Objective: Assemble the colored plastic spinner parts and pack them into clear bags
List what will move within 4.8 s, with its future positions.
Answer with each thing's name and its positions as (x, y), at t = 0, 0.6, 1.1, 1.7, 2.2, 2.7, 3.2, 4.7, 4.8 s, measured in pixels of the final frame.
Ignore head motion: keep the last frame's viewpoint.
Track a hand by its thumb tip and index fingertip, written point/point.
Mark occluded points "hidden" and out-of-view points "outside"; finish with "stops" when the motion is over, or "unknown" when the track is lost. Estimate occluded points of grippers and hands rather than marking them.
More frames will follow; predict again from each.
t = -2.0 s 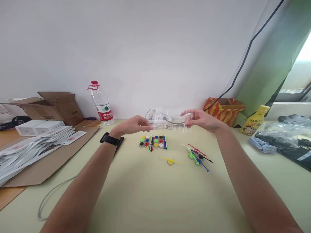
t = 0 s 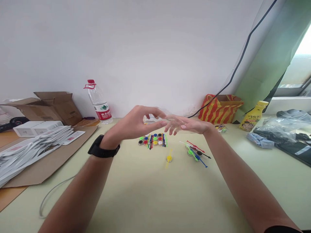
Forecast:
clear plastic bag: (167, 120) (163, 126) (163, 129) (168, 121) (156, 118) (166, 119) (165, 135) (151, 128) (151, 128)
left hand: (167, 123)/(168, 121) (166, 152)/(181, 139) (161, 156)/(181, 137) (160, 128)/(172, 116) (144, 103)/(156, 104) (148, 113)/(157, 120) (162, 143)/(166, 147) (147, 126)/(158, 123) (147, 126)/(158, 124)
right hand: (180, 128)/(163, 119) (173, 140)/(156, 128) (177, 142)/(157, 127) (186, 118)/(166, 121) (174, 124)/(170, 129) (178, 117)/(174, 119) (170, 132)/(156, 123) (172, 163)/(167, 160) (172, 166)/(168, 163)

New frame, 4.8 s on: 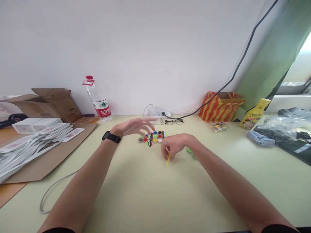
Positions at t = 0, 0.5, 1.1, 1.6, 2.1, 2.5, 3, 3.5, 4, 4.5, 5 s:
clear plastic bag: (151, 126) (154, 130) (157, 131) (157, 131) (158, 131) (159, 132) (158, 133) (157, 133) (158, 133) stops
yellow spinner part: (168, 157) (180, 116) (170, 123) (168, 126) (165, 130) (155, 139) stops
white spinner part: (187, 143) (187, 143) (187, 143) (187, 143) (187, 143) (187, 143) (187, 142) (185, 116) (178, 120) (172, 125) (167, 129)
left hand: (146, 123)/(158, 121) (147, 124)/(161, 125) (155, 125)/(169, 126) (157, 125)/(169, 125) (161, 127)/(172, 124) (162, 130)/(171, 130) (162, 131)/(171, 131) (159, 129)/(169, 128) (161, 129)/(171, 129) (161, 127)/(172, 127) (164, 128)/(173, 125)
right hand: (171, 163)/(167, 161) (182, 115)/(184, 115) (177, 117)/(173, 121) (180, 122)/(175, 122) (179, 121)/(174, 121) (184, 141)/(182, 139) (187, 141)/(184, 140) (191, 114)/(191, 113) (186, 116)/(187, 115) (180, 123)/(179, 123) (173, 121)/(174, 121)

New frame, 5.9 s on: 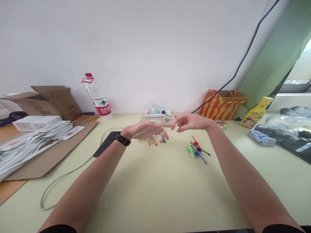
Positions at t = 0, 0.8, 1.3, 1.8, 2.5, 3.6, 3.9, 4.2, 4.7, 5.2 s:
clear plastic bag: (160, 131) (161, 134) (160, 134) (160, 133) (159, 130) (167, 140) (166, 142) stops
yellow spinner part: (154, 140) (153, 141) (153, 141) (152, 143) (155, 138) (159, 140) (156, 144) (155, 146) (157, 148) (157, 148)
white spinner part: (159, 137) (158, 139) (158, 139) (157, 140) hidden (159, 136) (155, 141) (155, 142) (156, 143) (157, 144)
red spinner part: (196, 144) (196, 144) (197, 143) (194, 128) (164, 124) (164, 136) (161, 139) (161, 141) (162, 143) (163, 144)
green spinner part: (190, 149) (190, 149) (190, 149) (190, 149) (190, 149) (190, 149) (190, 149) (189, 149) (183, 114) (172, 125)
left hand: (161, 126)/(174, 127) (163, 130)/(172, 130) (163, 131)/(172, 126) (163, 133)/(170, 121) (163, 126)/(169, 115) (169, 148)/(167, 147) (167, 151)/(164, 146) (167, 152)/(164, 146) (168, 155)/(164, 149) (169, 156)/(165, 149)
right hand: (178, 133)/(173, 130) (190, 139)/(194, 137) (195, 143)/(196, 139) (194, 124)/(194, 122) (171, 116)/(172, 117) (183, 115)/(179, 113) (187, 141)/(187, 140) (185, 143)/(184, 143) (194, 110)/(195, 106) (173, 117)/(172, 118)

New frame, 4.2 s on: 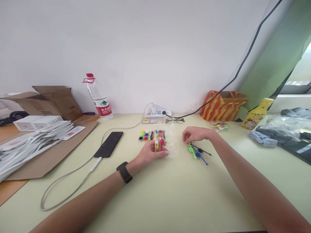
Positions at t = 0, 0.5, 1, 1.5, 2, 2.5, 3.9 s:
white spinner part: (156, 142) (158, 144) (159, 144) (159, 146) (161, 147) stops
red spinner part: (163, 142) (164, 144) (165, 144) (166, 149) (167, 151) stops
green spinner part: (191, 150) (187, 114) (176, 126) (174, 124) (172, 152) (167, 148) (165, 148)
blue spinner part: (198, 155) (198, 155) (198, 155) (198, 155) (198, 155) (198, 155) (170, 129)
right hand: (186, 144)/(185, 143) (197, 110)/(197, 106) (175, 118)/(175, 119) (176, 117)/(175, 121) (176, 121)/(175, 124) (195, 149)/(193, 146) (176, 122)/(172, 127)

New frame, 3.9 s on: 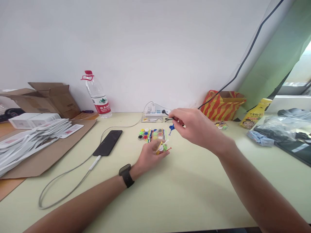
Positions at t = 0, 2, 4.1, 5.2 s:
clear plastic bag: (163, 144) (168, 150) (160, 155) (166, 162)
yellow spinner part: hidden hidden (157, 161) (161, 167)
white spinner part: (161, 148) (164, 150) hidden (163, 163)
red spinner part: (165, 151) (170, 156) (161, 163) (164, 173)
green spinner part: (165, 147) (170, 151) (164, 157) (169, 166)
blue spinner part: (172, 127) (172, 150) (163, 153) (172, 164)
black spinner part: hidden (194, 147) (152, 157) (156, 161)
left hand: (170, 152)/(167, 144) (172, 156)/(173, 148) (159, 139)/(162, 138) (160, 140)/(161, 141)
right hand: (177, 121)/(173, 125) (197, 146)/(186, 137) (203, 119)/(193, 116) (178, 142)/(174, 145)

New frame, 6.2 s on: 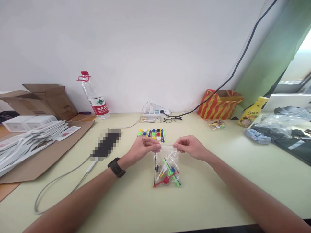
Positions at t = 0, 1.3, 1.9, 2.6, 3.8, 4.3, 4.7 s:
clear plastic bag: (167, 168) (166, 162) (165, 161) (166, 159) (167, 158) (168, 166) (170, 167)
yellow spinner part: (162, 173) (160, 168) (160, 166) (161, 164) (162, 162) (163, 168) (164, 172)
white spinner part: (165, 168) (163, 163) (163, 161) (164, 158) (164, 157) (166, 163) (168, 165)
red spinner part: (166, 180) (164, 172) (164, 171) (165, 168) (165, 166) (167, 174) (169, 176)
green spinner part: (171, 173) (169, 166) (168, 165) (169, 161) (169, 160) (171, 167) (173, 170)
blue spinner part: (173, 170) (172, 164) (171, 163) (172, 159) (173, 159) (174, 165) (175, 167)
black spinner part: (157, 168) (157, 161) (156, 160) (157, 158) (157, 158) (159, 164) (159, 167)
left hand: (162, 146)/(161, 147) (160, 145)/(160, 143) (161, 145)/(160, 144) (159, 144)/(160, 142) (161, 145)/(161, 142) (166, 150)/(164, 153) (163, 152)/(160, 155)
right hand: (173, 146)/(175, 150) (176, 144)/(171, 144) (172, 144)/(171, 148) (176, 143)/(172, 143) (171, 144)/(169, 142) (167, 150)/(168, 153) (172, 152)/(177, 156)

